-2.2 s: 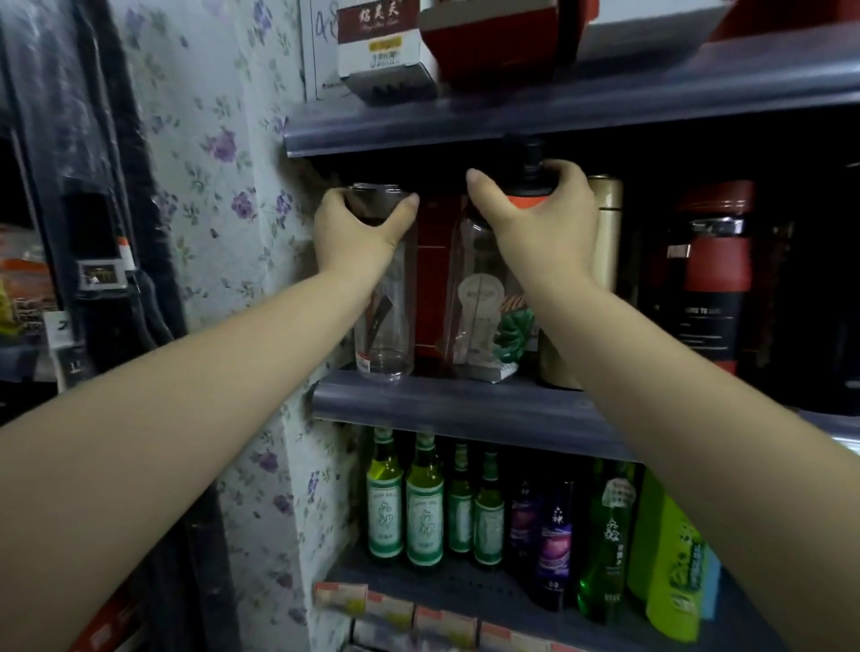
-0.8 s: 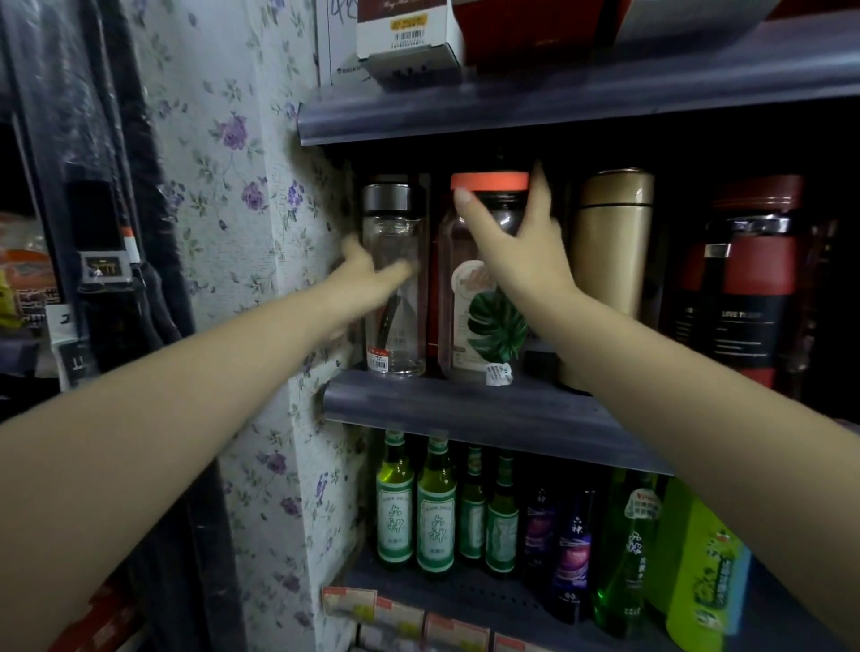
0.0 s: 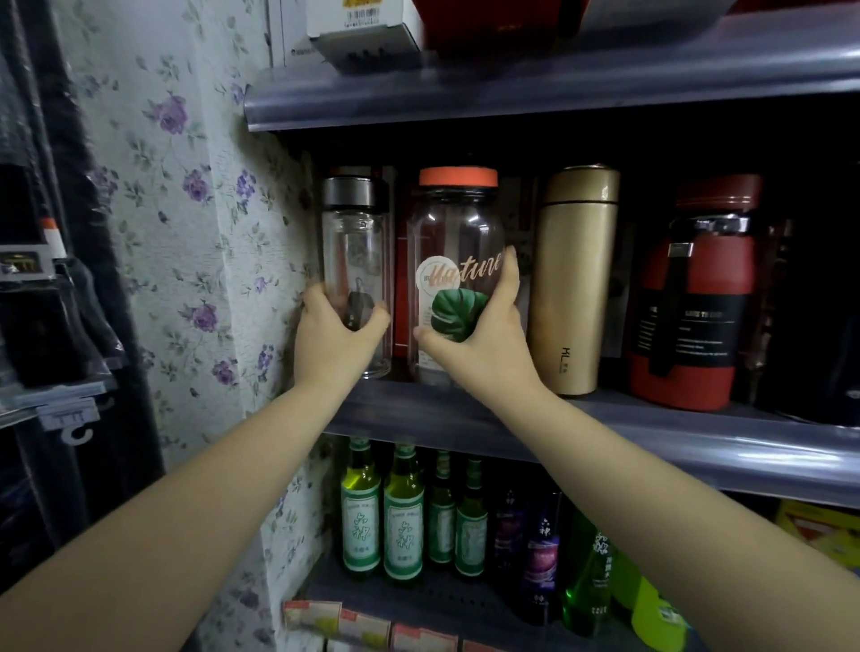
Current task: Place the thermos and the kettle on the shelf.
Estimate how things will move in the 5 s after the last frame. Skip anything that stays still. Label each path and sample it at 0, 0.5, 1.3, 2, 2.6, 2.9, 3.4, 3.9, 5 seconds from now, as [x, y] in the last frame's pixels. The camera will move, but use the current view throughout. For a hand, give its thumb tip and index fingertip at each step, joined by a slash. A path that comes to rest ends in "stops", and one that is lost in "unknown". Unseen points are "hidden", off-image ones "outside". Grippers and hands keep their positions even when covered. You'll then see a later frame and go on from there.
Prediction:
clear glass bottle with silver lid: [356, 277] [339, 277] stops
clear leaf-print bottle with orange lid: [457, 277] [453, 280] [455, 281] [436, 283] stops
left hand: [380, 299]/[333, 286] [366, 301]/[320, 289] [366, 310]/[299, 276] [667, 333]/[612, 230] [602, 332]/[518, 273] [605, 330]/[519, 287] [603, 331]/[527, 290] [604, 333]/[533, 295] [602, 333]/[534, 295]
right hand: [416, 327]/[514, 240] [406, 322]/[512, 244] [408, 337]/[507, 253] [673, 332]/[791, 259] [651, 341]/[742, 286] [662, 350]/[732, 309] [638, 344]/[724, 314] [661, 345]/[719, 318] [642, 359]/[715, 311]

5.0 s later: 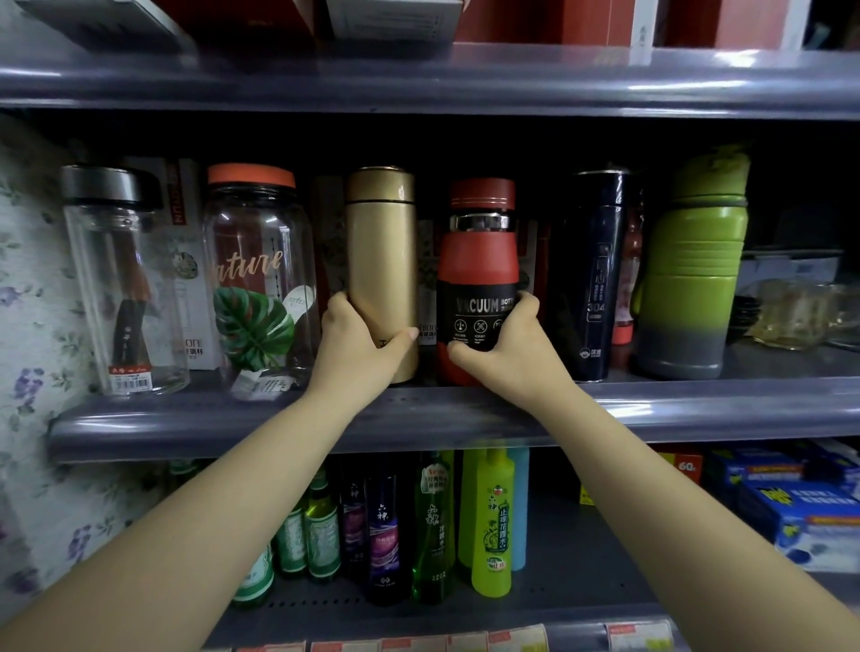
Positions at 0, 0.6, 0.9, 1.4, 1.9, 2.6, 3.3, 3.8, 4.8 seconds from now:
left hand: [413, 324]/[355, 291] [408, 324]/[346, 287] [409, 325]/[344, 288] [476, 322]/[425, 249] [642, 325]/[570, 236] [610, 323]/[552, 308] [609, 323]/[552, 306] [609, 324]/[555, 309] [616, 327]/[543, 285]
right hand: [446, 343]/[504, 297] [442, 341]/[512, 299] [442, 344]/[507, 306] [505, 322]/[551, 272] [654, 296]/[775, 248] [642, 314]/[706, 294] [649, 308]/[700, 294] [655, 308]/[698, 289] [658, 322]/[730, 281]

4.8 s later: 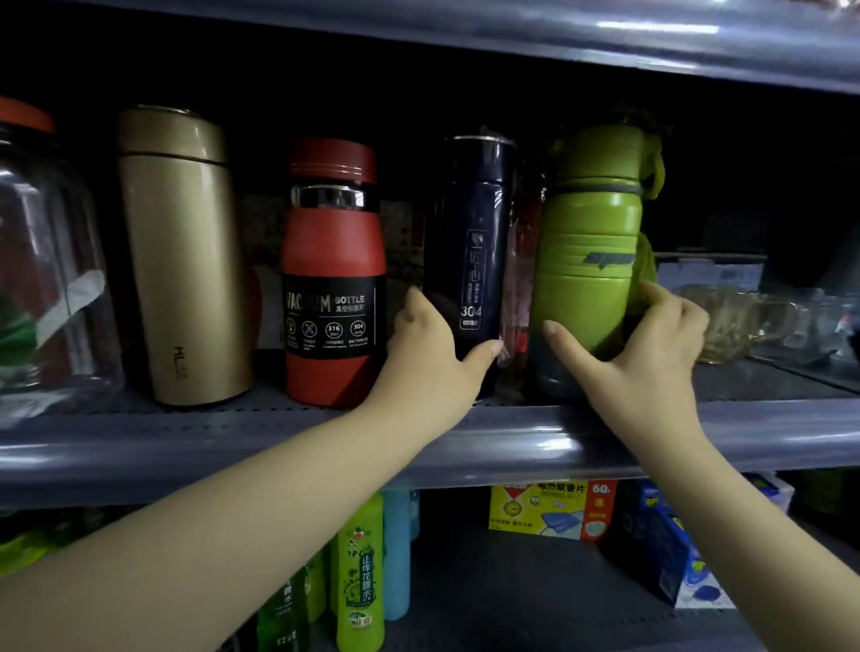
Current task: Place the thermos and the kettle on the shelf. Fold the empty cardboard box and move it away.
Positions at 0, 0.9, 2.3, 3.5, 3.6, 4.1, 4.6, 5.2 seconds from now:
dark navy thermos: [470, 263] [523, 288] hidden hidden hidden hidden hidden hidden
green and gray sports bottle: [589, 262] [649, 288] hidden hidden hidden hidden hidden hidden
left hand: [499, 336]/[424, 282] outside unknown
right hand: [548, 331]/[635, 285] [581, 405]/[596, 337] outside outside outside outside outside outside

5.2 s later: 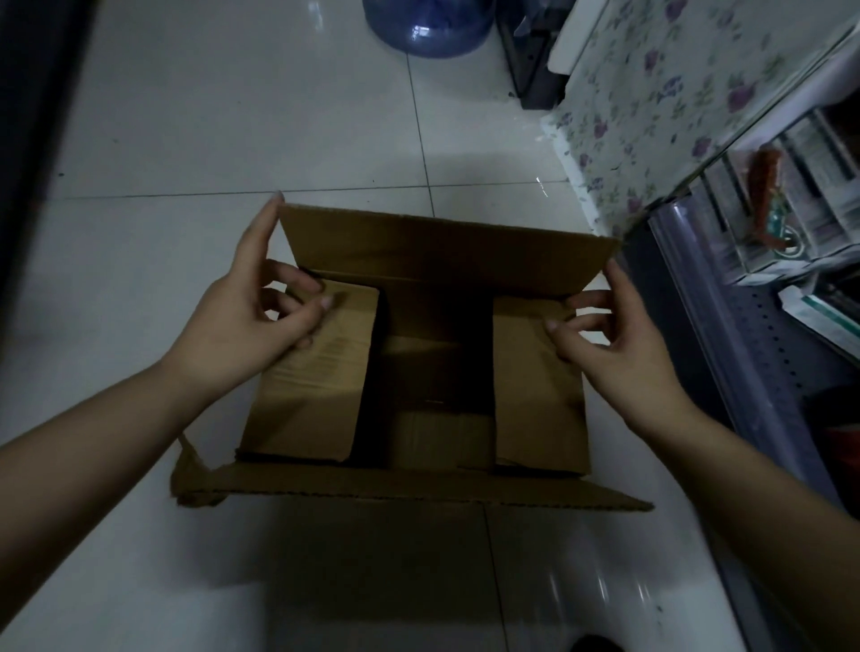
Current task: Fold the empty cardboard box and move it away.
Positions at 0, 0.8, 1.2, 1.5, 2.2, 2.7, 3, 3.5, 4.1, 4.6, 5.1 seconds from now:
brown cardboard box: [423, 376] [408, 393] [383, 428] [366, 488] [412, 487] [444, 496] [484, 455] [427, 417] [444, 409] [438, 376] [435, 378]
left hand: [328, 300]/[280, 187] [330, 329]/[318, 294] [431, 344]/[445, 284] [459, 351]/[475, 292] [383, 330]/[347, 299] [425, 373]/[462, 339] [406, 358]/[418, 319] [312, 400]/[298, 361] [343, 401]/[309, 316] [336, 341]/[308, 279] [331, 347]/[304, 286]
right hand: [550, 323]/[603, 242] [542, 368]/[554, 312] [512, 361]/[511, 308] [476, 369]/[467, 324] [496, 353]/[492, 315] [474, 366]/[493, 305] [483, 356]/[506, 297] [545, 364]/[594, 315] [554, 368]/[580, 312] [549, 345]/[594, 291] [543, 353]/[585, 294]

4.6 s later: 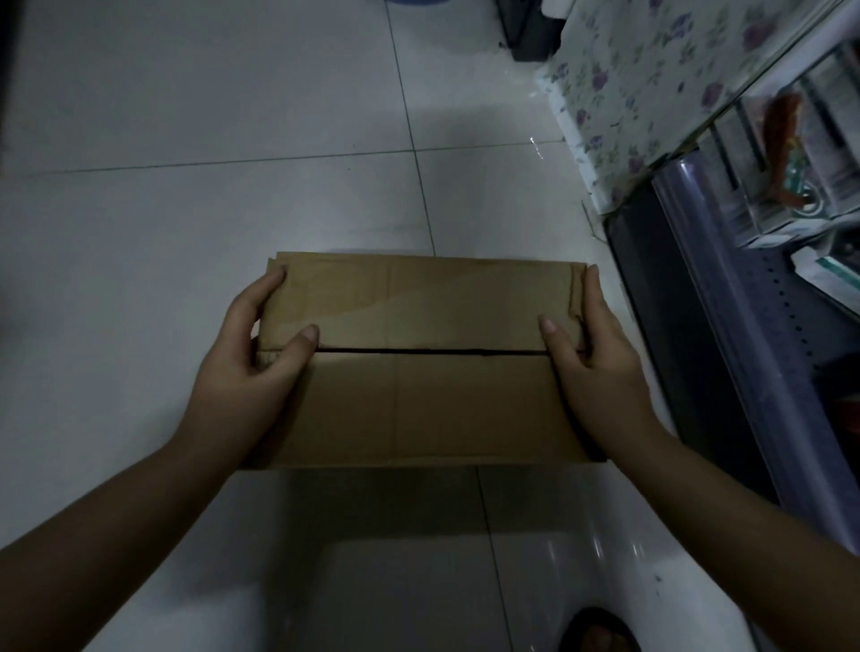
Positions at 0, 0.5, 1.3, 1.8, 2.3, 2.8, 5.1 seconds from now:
brown cardboard box: [427, 358] [425, 359] hidden hidden hidden hidden outside

